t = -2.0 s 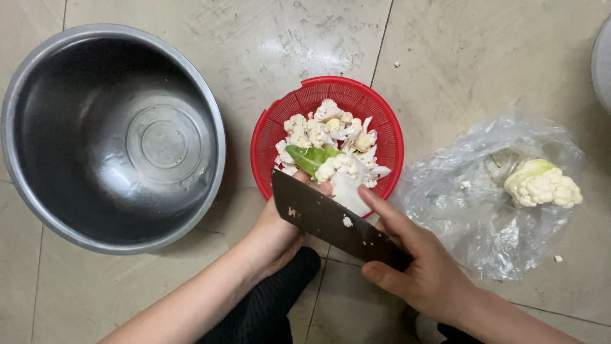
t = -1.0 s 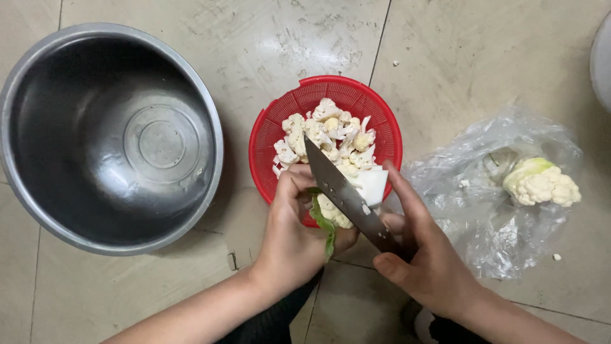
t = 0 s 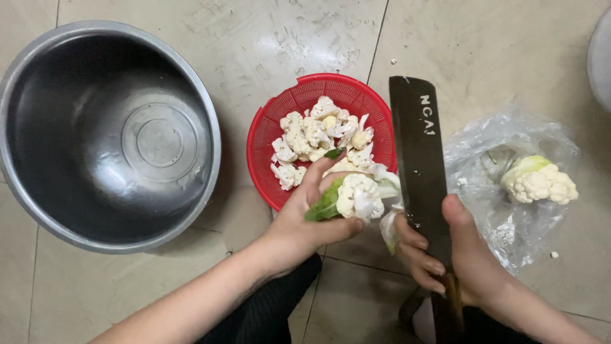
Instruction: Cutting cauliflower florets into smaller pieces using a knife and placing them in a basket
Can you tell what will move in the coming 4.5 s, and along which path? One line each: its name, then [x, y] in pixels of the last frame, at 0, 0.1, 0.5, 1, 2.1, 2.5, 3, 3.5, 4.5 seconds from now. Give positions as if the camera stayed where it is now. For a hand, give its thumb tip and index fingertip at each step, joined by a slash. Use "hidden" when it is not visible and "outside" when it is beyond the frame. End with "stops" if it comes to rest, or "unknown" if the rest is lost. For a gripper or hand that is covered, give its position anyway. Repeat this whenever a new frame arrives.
cleaver knife with wooden handle: [428, 196] [433, 196] [462, 199] [525, 224] [511, 199] [467, 188] [402, 167] [367, 187] [357, 195]
cauliflower piece with green leaf: [359, 196] [361, 196] [391, 203] [414, 214] [407, 247] [375, 197] [319, 171] [345, 180] [348, 188]
green leaf with stem scrap: [327, 203] [329, 197] [418, 196] [484, 190] [497, 199] [502, 203] stops
left hand: [352, 227]/[333, 156] [353, 222]/[342, 160] [400, 200]/[390, 163] [419, 211]/[432, 171] [424, 255]/[421, 207] [394, 182]/[387, 189] [301, 167]/[321, 154] [341, 195]/[345, 159] [349, 208]/[356, 170]
right hand: [450, 193]/[414, 238] [454, 190]/[403, 209] [478, 199]/[434, 196] [558, 189]/[515, 194] [503, 203]/[479, 172] [455, 196]/[451, 177] [421, 188]/[405, 171] [392, 216]/[364, 180] [375, 224]/[367, 189]

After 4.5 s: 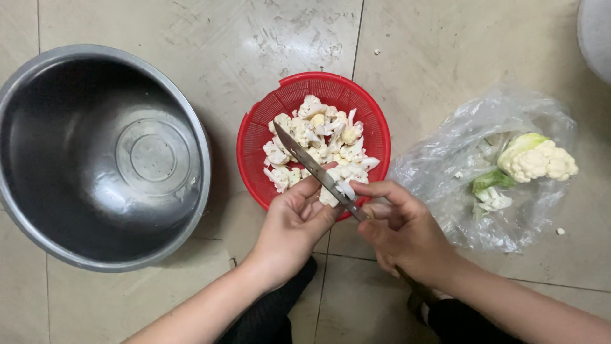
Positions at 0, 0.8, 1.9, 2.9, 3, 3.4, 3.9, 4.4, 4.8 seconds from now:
cleaver knife with wooden handle: [344, 199] [397, 189] [347, 215] [352, 208] [352, 207] [370, 191] [356, 200] [341, 207] [340, 217]
cauliflower piece with green leaf: [334, 192] [313, 186] [330, 200] [339, 212] [336, 213] [298, 199] [326, 185] [338, 188] [351, 198]
left hand: [336, 213]/[341, 172] [313, 210]/[325, 163] [321, 190]/[334, 193] [349, 231]/[353, 217] [345, 230]/[350, 216] [322, 203]/[318, 182] [316, 177]/[343, 182] [324, 190]/[350, 192] [334, 204]/[355, 211]
right hand: [364, 228]/[354, 191] [409, 157]/[386, 202] [374, 252]/[360, 176] [370, 232]/[356, 189] [373, 225]/[354, 193] [385, 176]/[358, 200] [372, 208]/[339, 192] [370, 240]/[363, 175] [358, 253]/[363, 176]

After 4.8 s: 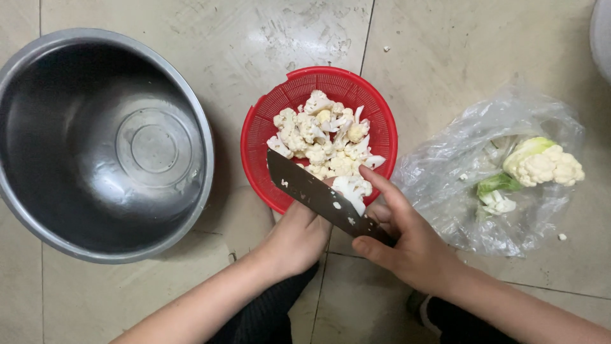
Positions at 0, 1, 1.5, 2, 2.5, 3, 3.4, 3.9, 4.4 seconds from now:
cleaver knife with wooden handle: [338, 209] [364, 199] [412, 165] [419, 173] [428, 175] [431, 175] [433, 177] [432, 181] [439, 179]
cauliflower piece with green leaf: [350, 191] [356, 217] hidden hidden hidden hidden hidden hidden hidden
left hand: [332, 196]/[354, 204] [346, 214]/[365, 227] [284, 182]/[272, 154] [322, 155]/[329, 144] [307, 188]/[298, 166] [311, 163]/[304, 127] [291, 153]/[302, 137] [303, 187]/[311, 159] [310, 164]/[303, 121]
right hand: [354, 246]/[362, 170] [374, 194]/[353, 196] [428, 131]/[410, 190] [430, 149]/[395, 159] [447, 141]/[397, 166] [446, 140]/[400, 165] [449, 140]/[405, 170] [446, 141]/[404, 171] [454, 140]/[409, 171]

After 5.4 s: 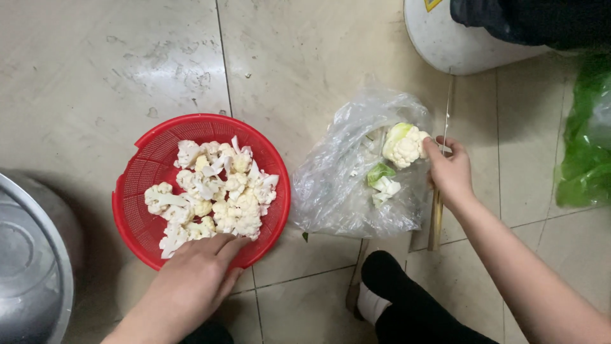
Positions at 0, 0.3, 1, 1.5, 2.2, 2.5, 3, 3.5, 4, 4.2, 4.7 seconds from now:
cleaver knife with wooden handle: [443, 158] [443, 154] [339, 169] [247, 224] [245, 268] [245, 255] [269, 217] [251, 232] [267, 223] [266, 222] [267, 216]
large cauliflower chunk: [406, 144] [407, 145] [295, 211] [214, 225] [228, 224] [237, 234] [194, 277] [215, 248] [211, 244] [210, 247] [220, 250]
left hand: [234, 275]/[244, 241] [234, 277]/[244, 241] [299, 274]/[264, 183] [203, 230]/[231, 211] [213, 256]/[238, 245] [226, 258]/[249, 254] [187, 244]/[219, 235] [219, 238]/[231, 226] [228, 242]/[225, 216] [230, 244]/[228, 219] [239, 249]/[237, 223]
right hand: [429, 144]/[441, 141] [419, 142]/[433, 139] [326, 187]/[325, 178] [281, 243]/[256, 201] [266, 304]/[259, 189] [273, 288]/[257, 192] [282, 208]/[254, 193] [271, 266]/[247, 200] [276, 223]/[250, 203] [275, 228]/[255, 203] [277, 213]/[266, 215]

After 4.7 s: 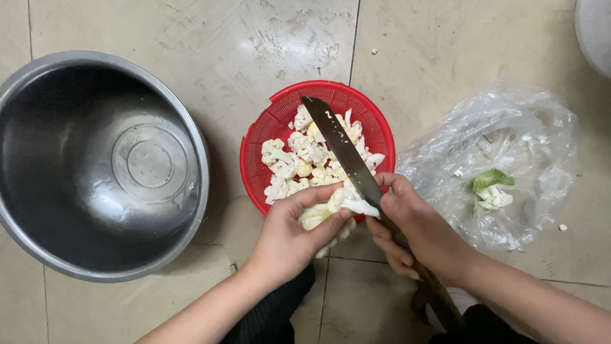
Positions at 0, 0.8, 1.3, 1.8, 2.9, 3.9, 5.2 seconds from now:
cleaver knife with wooden handle: [371, 194] [365, 197] [332, 248] [326, 249] [402, 184] [350, 246] [346, 211]
large cauliflower chunk: [329, 214] [311, 194] [317, 191] [320, 189] [326, 208] [319, 210] [334, 213]
left hand: [341, 218]/[341, 192] [287, 170]/[325, 165] [287, 171]/[326, 178] [287, 184]/[327, 181] [337, 200]/[332, 172] [316, 225]/[324, 216] [338, 232]/[343, 222]
right hand: [384, 193]/[369, 193] [387, 203]/[360, 220] [351, 283]/[341, 192] [345, 289]/[340, 199] [422, 152]/[369, 165] [383, 283]/[355, 218] [371, 252]/[361, 181]

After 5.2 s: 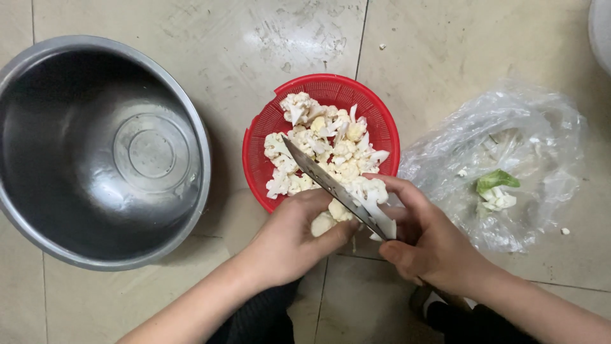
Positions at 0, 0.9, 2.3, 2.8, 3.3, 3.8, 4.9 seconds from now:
cleaver knife with wooden handle: [355, 208] [392, 196] [373, 197] [367, 200] [365, 203] [405, 191] [338, 240]
large cauliflower chunk: [344, 210] [307, 210] [334, 197] [335, 202] [338, 211] [325, 224] [325, 181]
left hand: [348, 229]/[352, 219] [310, 226]/[329, 189] [338, 195]/[345, 180] [340, 201]/[347, 184] [345, 209]/[356, 198] [320, 222]/[346, 193] [281, 148]/[344, 153]
right hand: [380, 251]/[371, 179] [417, 188]/[378, 208] [391, 222]/[357, 185] [378, 225]/[355, 183] [385, 216]/[361, 192] [425, 177]/[375, 189] [364, 286]/[356, 186]

